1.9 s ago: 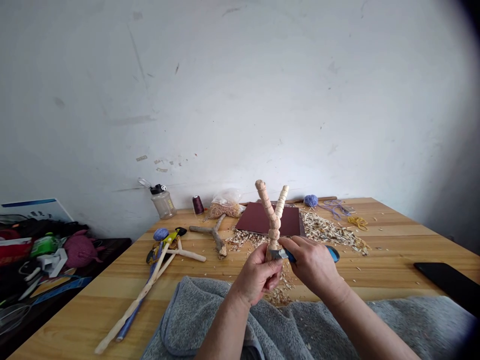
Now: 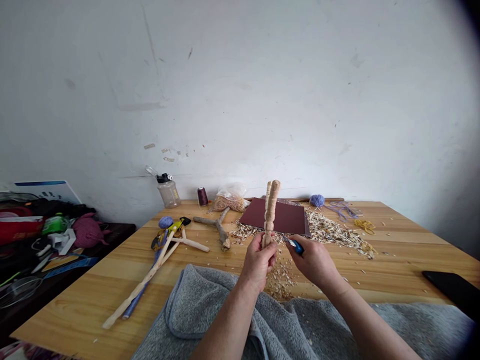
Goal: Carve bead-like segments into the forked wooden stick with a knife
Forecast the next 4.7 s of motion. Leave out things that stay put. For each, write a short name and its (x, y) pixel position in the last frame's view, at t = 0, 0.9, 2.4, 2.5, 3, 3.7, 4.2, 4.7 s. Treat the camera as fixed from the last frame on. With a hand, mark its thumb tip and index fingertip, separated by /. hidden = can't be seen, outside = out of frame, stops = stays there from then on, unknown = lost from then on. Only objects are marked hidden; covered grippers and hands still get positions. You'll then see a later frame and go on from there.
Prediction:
forked wooden stick with carved beads: (269, 226) (265, 225) (272, 229) (275, 231) (278, 233) (280, 236) (280, 237) (274, 233)
blue and black utility knife: (300, 249) (297, 252) (299, 252) (299, 252) (307, 253) (310, 254) (300, 252) (305, 255)
left hand: (279, 242)/(275, 237) (263, 241)/(270, 237) (275, 240)/(279, 235) (277, 240)/(281, 239) (282, 250)/(280, 250) (285, 250)/(281, 256) (284, 248)/(282, 251) (279, 245)/(276, 252)
right hand: (290, 245)/(285, 244) (290, 249)/(285, 248) (292, 249)/(283, 243) (293, 250)/(282, 242) (297, 250)/(286, 244) (302, 251)/(294, 249) (289, 248)/(282, 250) (292, 248)/(289, 248)

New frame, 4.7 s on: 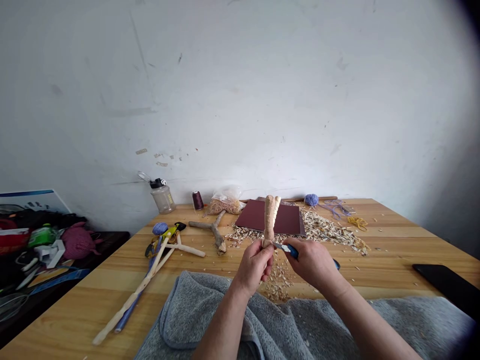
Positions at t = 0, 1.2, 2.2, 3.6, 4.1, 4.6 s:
right hand: (287, 249)/(284, 249) (283, 243)/(282, 250) (284, 251)/(288, 254) (288, 241)/(284, 236) (290, 249)/(279, 241) (293, 249)/(281, 244)

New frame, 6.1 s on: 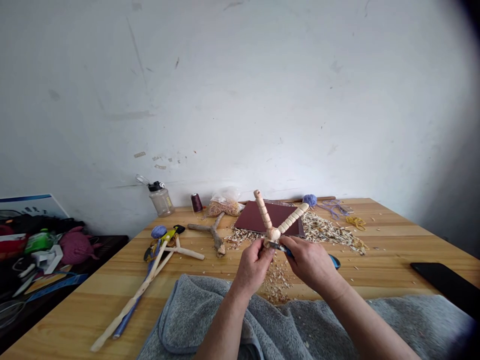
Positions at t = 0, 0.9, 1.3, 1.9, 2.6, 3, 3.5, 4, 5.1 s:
forked wooden stick with carved beads: (273, 234) (269, 231) (262, 228) (269, 232) (273, 236) (273, 235) (275, 236) (267, 231) (275, 237)
left hand: (274, 247)/(274, 251) (273, 244)/(275, 249) (266, 240)/(268, 245) (272, 244)/(270, 253) (278, 249)/(275, 256) (277, 250)/(278, 253) (275, 253)/(277, 249) (271, 245)/(273, 251) (276, 250)/(274, 259)
right hand: (289, 251)/(280, 244) (284, 239)/(284, 239) (286, 243)/(284, 246) (288, 250)/(279, 243) (293, 249)/(283, 248) (292, 248)/(283, 248) (289, 252)/(279, 247) (285, 246)/(278, 241) (296, 247)/(285, 246)

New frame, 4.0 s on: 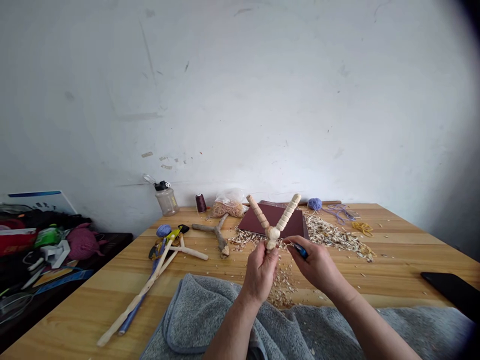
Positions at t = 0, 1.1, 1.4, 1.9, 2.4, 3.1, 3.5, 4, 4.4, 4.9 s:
forked wooden stick with carved beads: (272, 233) (281, 240) (281, 239) (278, 237) (281, 238) (278, 237) (280, 239) (273, 234) (274, 235) (280, 238)
right hand: (291, 249)/(283, 244) (302, 251)/(290, 249) (300, 252)/(290, 249) (298, 253)/(283, 245) (304, 250)/(291, 247) (298, 253)/(291, 250) (295, 255)/(287, 252) (298, 254)/(285, 244) (299, 252)/(288, 245) (299, 254)/(288, 248)

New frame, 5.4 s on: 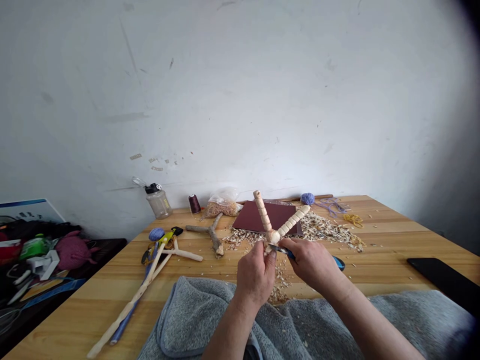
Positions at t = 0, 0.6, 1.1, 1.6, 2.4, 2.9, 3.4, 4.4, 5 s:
blue and black utility knife: (303, 257) (291, 256) (290, 251) (291, 253) (290, 255) (293, 249) (290, 255) (298, 264) (296, 256)
left hand: (274, 252)/(273, 254) (278, 250)/(278, 256) (269, 244)/(268, 256) (268, 243)/(269, 255) (269, 253)/(268, 255) (270, 250)/(269, 255) stops
right hand: (292, 253)/(279, 247) (281, 252)/(274, 251) (278, 248)/(278, 249) (277, 247)/(278, 248) (276, 248)/(275, 249) (278, 245)/(282, 253) (277, 249)/(281, 255) (278, 249)/(281, 258) (282, 251)/(275, 245)

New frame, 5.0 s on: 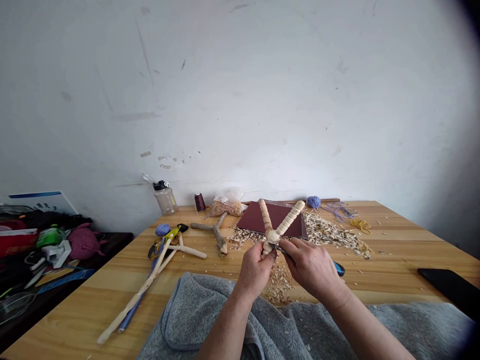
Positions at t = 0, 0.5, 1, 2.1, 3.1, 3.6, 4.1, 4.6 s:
blue and black utility knife: (301, 259) (300, 261) (294, 252) (290, 259) (290, 257) (291, 258) (290, 258) (303, 277)
right hand: (286, 253)/(280, 246) (286, 254)/(279, 250) (283, 248)/(280, 248) (281, 248)/(280, 247) (280, 252)/(276, 250) (279, 251)/(276, 251) (280, 251)/(279, 251) (279, 252)/(279, 261)

